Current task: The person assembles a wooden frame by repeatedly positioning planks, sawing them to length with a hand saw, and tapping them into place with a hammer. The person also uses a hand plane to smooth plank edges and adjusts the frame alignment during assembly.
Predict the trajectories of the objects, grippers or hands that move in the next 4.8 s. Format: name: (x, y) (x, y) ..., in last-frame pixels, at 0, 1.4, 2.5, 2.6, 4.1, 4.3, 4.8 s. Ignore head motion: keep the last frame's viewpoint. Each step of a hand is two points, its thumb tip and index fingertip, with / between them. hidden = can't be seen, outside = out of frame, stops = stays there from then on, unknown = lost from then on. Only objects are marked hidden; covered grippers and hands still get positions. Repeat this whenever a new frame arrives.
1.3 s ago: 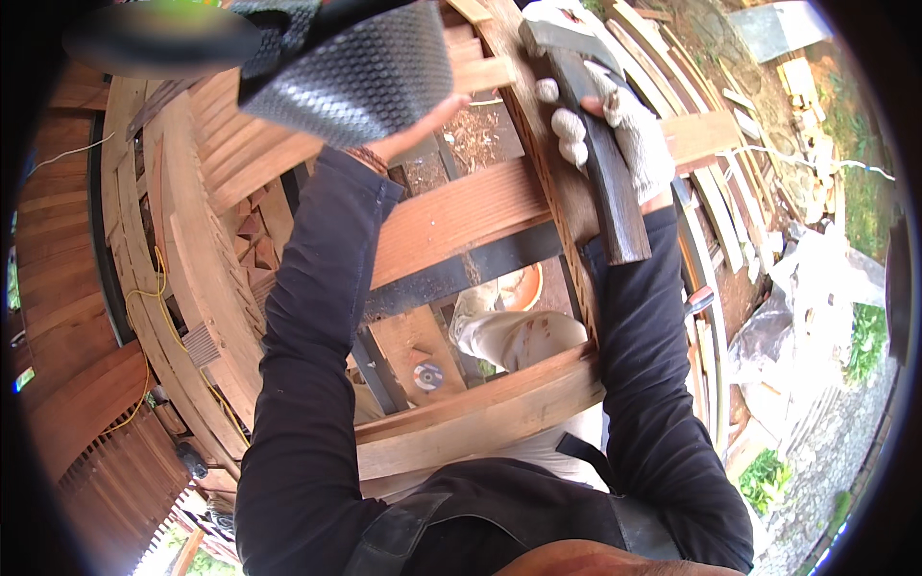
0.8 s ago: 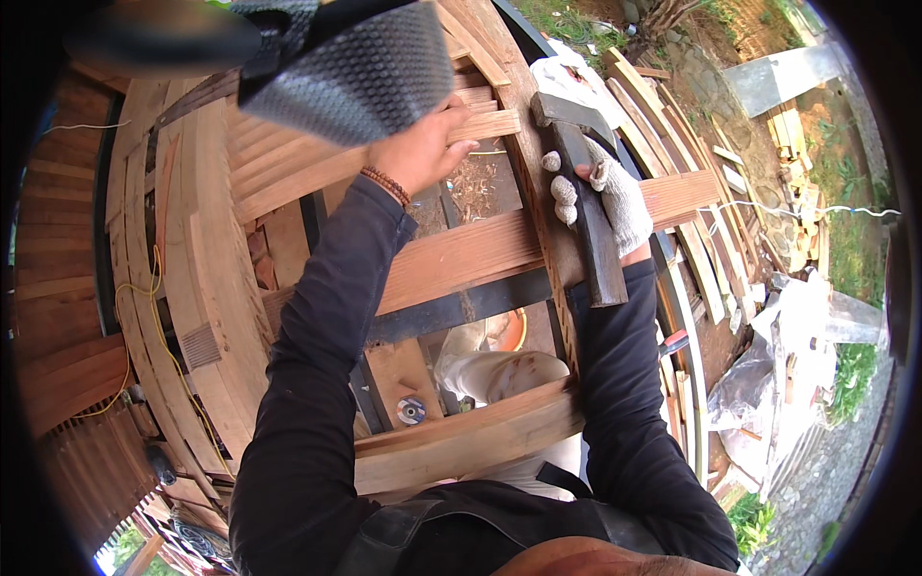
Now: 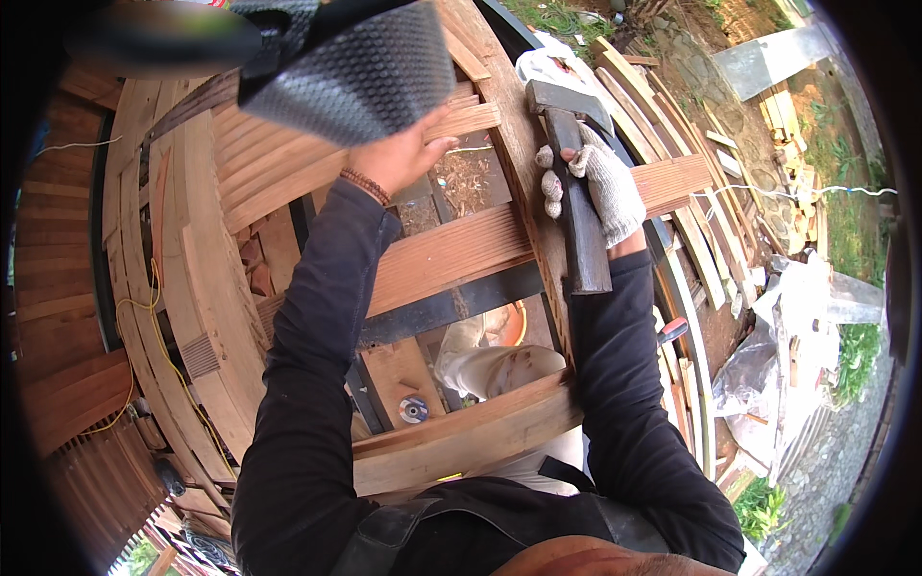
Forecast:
hammer with dark handle: (572, 173) (566, 150) (241, 142) stops
hand saw with reddish-brown handle: hidden (334, 50) (281, 70) (279, 66) (420, 274) (556, 248) (594, 320)
thin wooden slat: (346, 163) (316, 182) stops
left hand: (445, 142)/(437, 114) (339, 248)/(325, 264) (366, 247)/(349, 270) (365, 244)/(349, 267) (358, 245)/(339, 266) (357, 235)/(337, 256) (338, 228)/(321, 241)
right hand: (567, 165)/(559, 125) (549, 147)/(542, 109) (320, 72)/(312, 46) (315, 67)/(302, 45) (471, 345)/(463, 281) (559, 427)/(594, 320) (564, 394)/(604, 365)

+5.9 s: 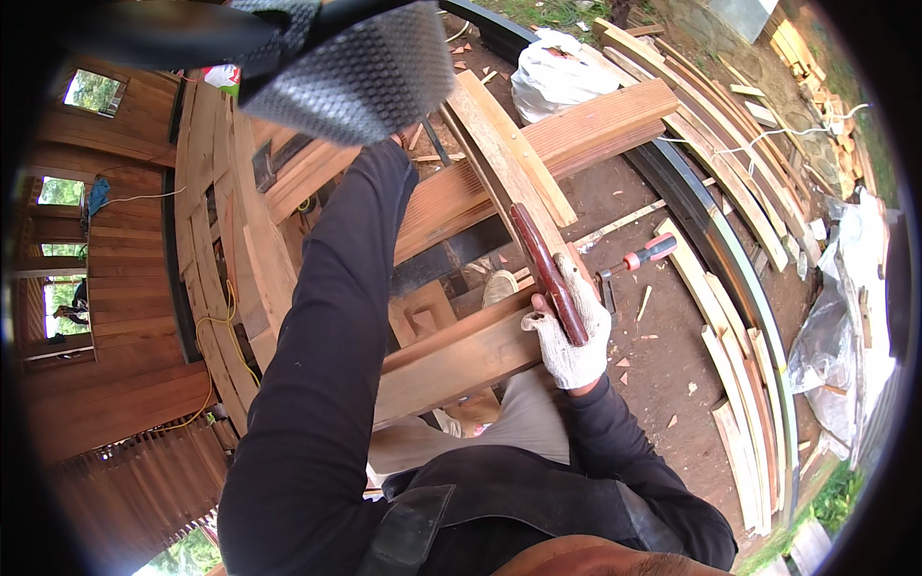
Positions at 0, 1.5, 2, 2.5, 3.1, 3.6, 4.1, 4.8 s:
hand saw with reddish-brown handle: (511, 206) (507, 209) (487, 177) (504, 200) (485, 161) (455, 132) (458, 126) (499, 182)
left hand: (415, 94)/(405, 107) (417, 93)/(410, 106) (422, 94)/(411, 100) (424, 85)/(417, 94) (429, 96)/(425, 99) (423, 101)/(419, 100) (428, 100)/(425, 101) (435, 106)/(422, 100)
right hand: (524, 316)/(554, 264) (524, 313)/(546, 266) (518, 287)/(540, 235) (521, 295)/(541, 243) (509, 256)/(526, 210) (485, 227)/(502, 177) (495, 221)/(510, 176) (530, 285)/(551, 233)

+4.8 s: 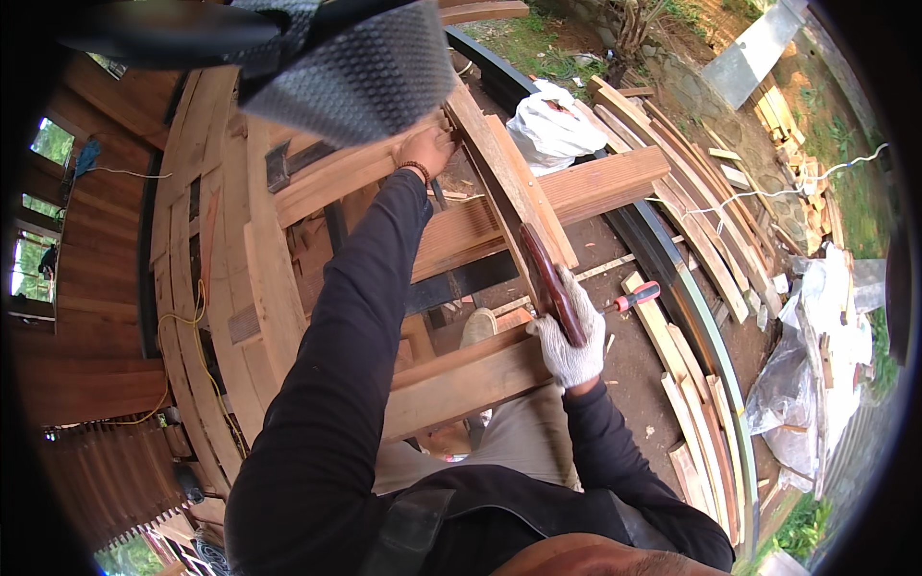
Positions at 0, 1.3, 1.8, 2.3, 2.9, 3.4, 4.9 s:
hand saw with reddish-brown handle: (519, 225) (518, 239) (530, 252) (532, 237) (526, 131) (500, 113) (508, 110)
thin wooden slat: (360, 177) (360, 177) (360, 177) (360, 177) (360, 177) (351, 167) (326, 183)
left hand: (453, 144)/(439, 136) (449, 143)/(432, 133) (449, 142)/(431, 131) (451, 149)/(435, 138) (445, 158)/(440, 137) (448, 164)/(448, 141) (452, 163)/(452, 145)
right hand: (536, 319)/(558, 275) (533, 335)/(557, 289) (541, 350)/(566, 301) (546, 338)/(574, 289) (528, 225)/(549, 177) (499, 161)/(511, 122) (509, 155)/(519, 122)

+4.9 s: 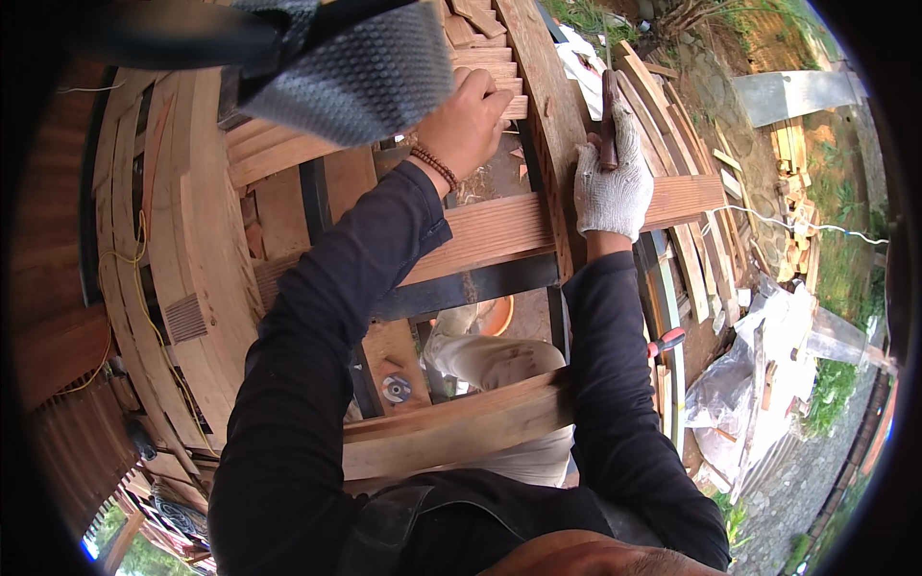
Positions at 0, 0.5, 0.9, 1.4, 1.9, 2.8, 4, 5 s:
hand saw with reddish-brown handle: (608, 86) (612, 88) (611, 84) (608, 81) (618, 92) (619, 99) (628, 95) (627, 82)
thin wooden slat: (324, 148) (316, 150) (307, 154) (354, 132) (371, 131) (369, 113) stops
left hand: (502, 123)/(510, 100) (503, 120)/(512, 98) (501, 117)/(511, 97) (479, 122)/(481, 93) (469, 128)/(473, 98) (458, 114)/(454, 71) (448, 100)/(453, 46) (398, 112)/(374, 81)
right hand: (587, 143)/(617, 108) (588, 142)/(615, 103) (586, 141)/(612, 102) (587, 140)/(608, 98) (578, 146)/(600, 108) (560, 142)/(576, 102) (577, 116)/(596, 88) (592, 120)/(612, 87)

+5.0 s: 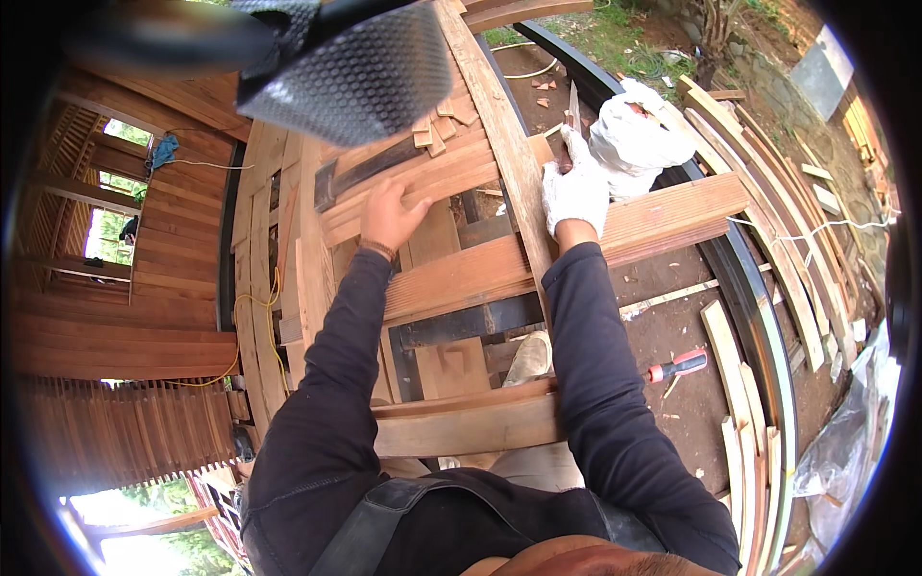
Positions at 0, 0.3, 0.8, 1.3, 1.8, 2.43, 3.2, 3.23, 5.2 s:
hand saw with reddish-brown handle: (573, 118) (568, 120) (569, 116) (574, 114) (575, 113) (574, 120) (573, 131) (573, 131) (441, 79)
thin wooden slat: hidden hidden (311, 183) (439, 282) (445, 269) (433, 242) (420, 227) (420, 227) (395, 224)
left hand: (424, 194)/(406, 175) (429, 118)/(406, 121) (297, 202)/(303, 200) (333, 301)/(335, 301) (441, 280)/(425, 251) (453, 252)/(429, 237) (453, 231)/(417, 225) (454, 230)/(417, 225) (425, 259)/(394, 221)
right hand: (555, 163)/(565, 128) (551, 164)/(563, 130) (552, 161)/(562, 128) (557, 155)/(561, 121) (557, 160)/(563, 126) (555, 156)/(565, 124) (558, 157)/(568, 127) (558, 157)/(569, 127) (424, 154)/(416, 135)

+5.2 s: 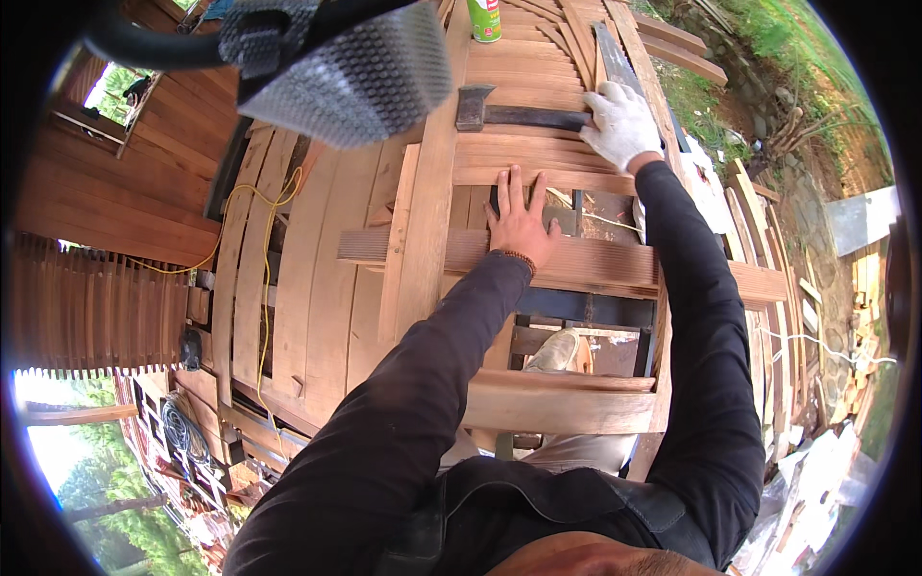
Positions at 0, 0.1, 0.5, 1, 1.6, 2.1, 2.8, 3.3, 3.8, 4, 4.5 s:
hammer with dark handle: (516, 115) (516, 115) (491, 114) (607, 189) (691, 244) (686, 247) (681, 252) (685, 248) (685, 249) (670, 224) (502, 115)
hand saw with reddish-brown handle: (619, 75) (628, 95) stops
thin wooden slat: (545, 179) (544, 180) (532, 168) (556, 171) (564, 172) (566, 170) (565, 171) (566, 171) (561, 172) (559, 173) (576, 174)
right hand: (601, 134)/(602, 113) (576, 123)/(573, 98) (521, 119)/(518, 106) (598, 237)/(606, 225) (688, 238)/(693, 219) (676, 242)/(678, 226) (674, 247)/(687, 225) (673, 247)/(692, 222) (672, 250)/(699, 222) (655, 238)/(687, 190) (478, 106)/(504, 98)

